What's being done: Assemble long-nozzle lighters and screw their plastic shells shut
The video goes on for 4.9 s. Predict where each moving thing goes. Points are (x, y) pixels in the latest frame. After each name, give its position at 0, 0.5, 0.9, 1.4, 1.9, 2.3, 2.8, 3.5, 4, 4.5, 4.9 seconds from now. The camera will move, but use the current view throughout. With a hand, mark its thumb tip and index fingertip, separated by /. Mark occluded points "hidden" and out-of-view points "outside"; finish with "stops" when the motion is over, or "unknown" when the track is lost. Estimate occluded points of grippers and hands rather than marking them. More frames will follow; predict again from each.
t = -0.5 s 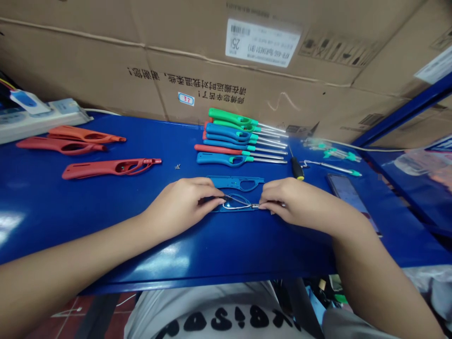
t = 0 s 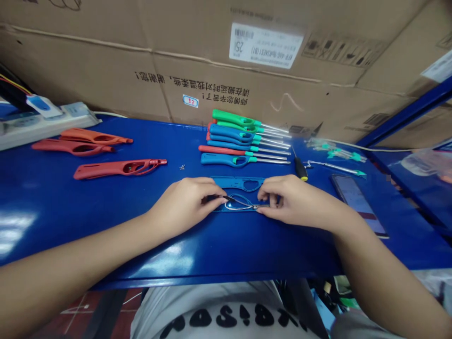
metal nozzle with green tip and wires: (258, 208) hidden hidden hidden (267, 198) (268, 197) (256, 201) (284, 208) stops
left hand: (224, 199)/(229, 199) (225, 200)/(228, 200) (226, 200)/(228, 200) (217, 213)/(222, 199) (219, 211)/(229, 195) (223, 210)/(233, 197) (222, 209)/(231, 199) (219, 208)/(235, 206) (216, 206)/(233, 205) (215, 208)/(231, 207) (213, 207)/(229, 207)
right hand: (260, 210)/(262, 208) (241, 209)/(248, 207) (246, 207)/(253, 205) (244, 215)/(247, 212) (242, 204)/(245, 204) (244, 203)/(242, 203) (250, 211)/(248, 205) (273, 175)/(274, 176) unknown

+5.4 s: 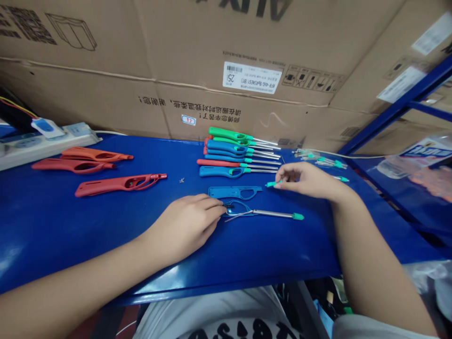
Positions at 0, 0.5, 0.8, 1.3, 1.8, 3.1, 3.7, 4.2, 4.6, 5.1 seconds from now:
metal nozzle with green tip and wires: (277, 214) (262, 210) (260, 211) (258, 211) (254, 212) (273, 207) (273, 207) (273, 207) (273, 207) hidden
small green plastic trigger: (271, 185) (270, 187) (270, 188) (269, 190) (269, 190) (269, 190) (273, 181) (257, 186) (237, 205) (235, 204)
left hand: (218, 217)/(227, 213) (220, 216)/(230, 207) (220, 216)/(231, 207) (219, 218)/(230, 207) (219, 218)/(229, 208) (222, 220)/(230, 210) (221, 220)/(232, 210) (234, 213)/(239, 199) (230, 208)/(227, 214) (231, 210)/(228, 205)
right hand: (275, 184)/(279, 183) (265, 213)/(265, 212) (262, 210)/(266, 217) (261, 211)/(266, 220) (270, 213)/(268, 224) (274, 184)/(272, 182) (276, 181)/(271, 183) (260, 177)/(255, 179) (237, 202)/(235, 202) (241, 208)/(241, 210)

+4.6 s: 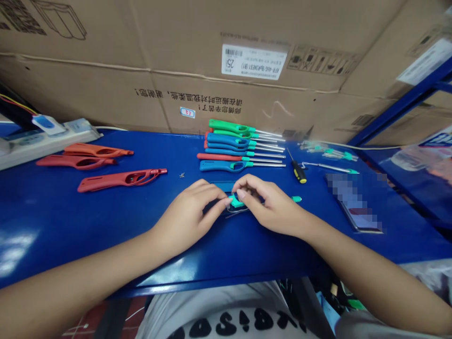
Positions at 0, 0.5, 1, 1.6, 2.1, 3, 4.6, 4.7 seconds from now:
blue lighter shell half with inner parts: (230, 208) (229, 208) (224, 209) (223, 209) (221, 211) (225, 207) stops
metal nozzle with green tip and wires: (274, 202) hidden hidden hidden (263, 199) (274, 202) stops
left hand: (230, 203)/(227, 210) (231, 206)/(229, 200) (222, 214)/(229, 202) (223, 215)/(229, 205) (222, 220)/(227, 207) (218, 218)/(236, 208) (217, 215)/(228, 205) (217, 215)/(228, 205)
right hand: (238, 197)/(235, 197) (242, 203)/(243, 205) (249, 204)/(247, 208) (246, 207)/(246, 211) (245, 208)/(243, 212) (279, 160)/(273, 155) unknown

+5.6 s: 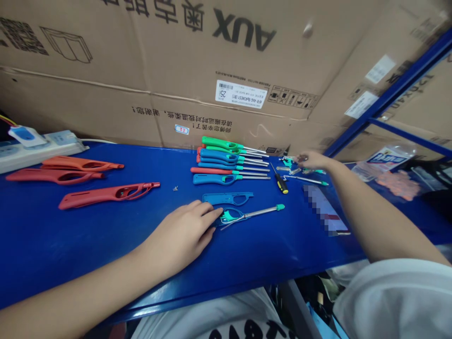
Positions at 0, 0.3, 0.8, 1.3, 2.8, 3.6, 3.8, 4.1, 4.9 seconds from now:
clear gas reservoir with valve: hidden (298, 165) (272, 160) (219, 198) (218, 201) (217, 204) (218, 205) stops
left hand: (211, 226)/(223, 214) (212, 225)/(224, 212) (224, 213)/(226, 191) (223, 208)/(228, 202) (221, 202)/(222, 209) (219, 203)/(222, 205) (221, 204)/(223, 206) stops
right hand: (293, 163)/(293, 162) (289, 171)/(289, 170) (271, 166)/(271, 162) (224, 210)/(226, 206) (231, 223)/(226, 219) (227, 204)/(229, 211) (226, 205)/(229, 210) stops

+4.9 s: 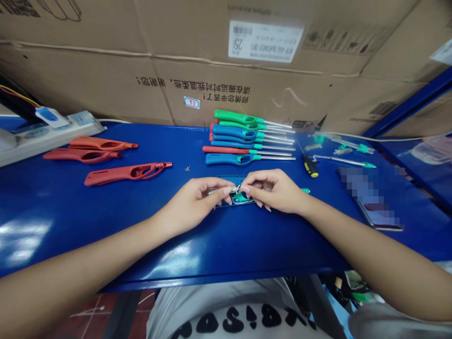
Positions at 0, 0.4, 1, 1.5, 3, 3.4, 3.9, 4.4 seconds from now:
clear gas reservoir with valve: (231, 190) (229, 192) (230, 188) (230, 189) (221, 201) (221, 200) hidden hidden
left hand: (233, 189)/(238, 191) (234, 192)/(241, 194) (235, 190)/(240, 189) (235, 190)/(240, 193) (217, 203)/(222, 205) (216, 203)/(221, 200) (226, 207)/(239, 205) (227, 207)/(240, 204)
right hand: (241, 191)/(242, 194) (239, 192)/(241, 196) (239, 186)/(241, 190) (239, 187)/(240, 193) (243, 204)/(228, 202) (246, 201)/(242, 197) (247, 203)/(246, 205) (254, 198)/(248, 200)

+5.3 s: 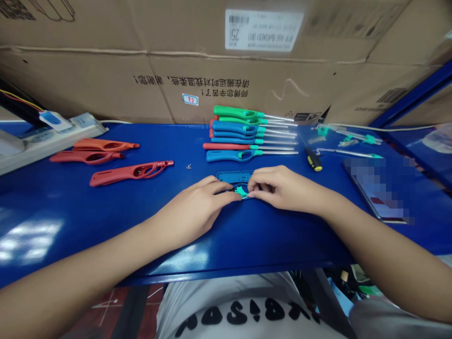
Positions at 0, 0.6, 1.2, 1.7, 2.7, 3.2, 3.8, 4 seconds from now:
blue lighter shell half with inner parts: (233, 195) (236, 194) (232, 196) (232, 196) (231, 199) (231, 196) (231, 178) (232, 180)
blue lighter shell cover half: (240, 176) (243, 177) (239, 178) (233, 187) (232, 192) (231, 191) (231, 173) (231, 175)
left hand: (226, 202)/(245, 200) (228, 201)/(242, 200) (228, 193)/(238, 179) (227, 199)/(232, 185) (223, 204)/(226, 192) (218, 201)/(222, 193) (226, 185)/(227, 176) (227, 183)/(228, 175)
right hand: (252, 194)/(252, 196) (271, 179)/(258, 180) (256, 170)/(256, 173) (247, 194)/(242, 178) (247, 197)/(241, 185) (246, 197)/(238, 184) (254, 181)/(253, 176) (255, 180)/(257, 178)

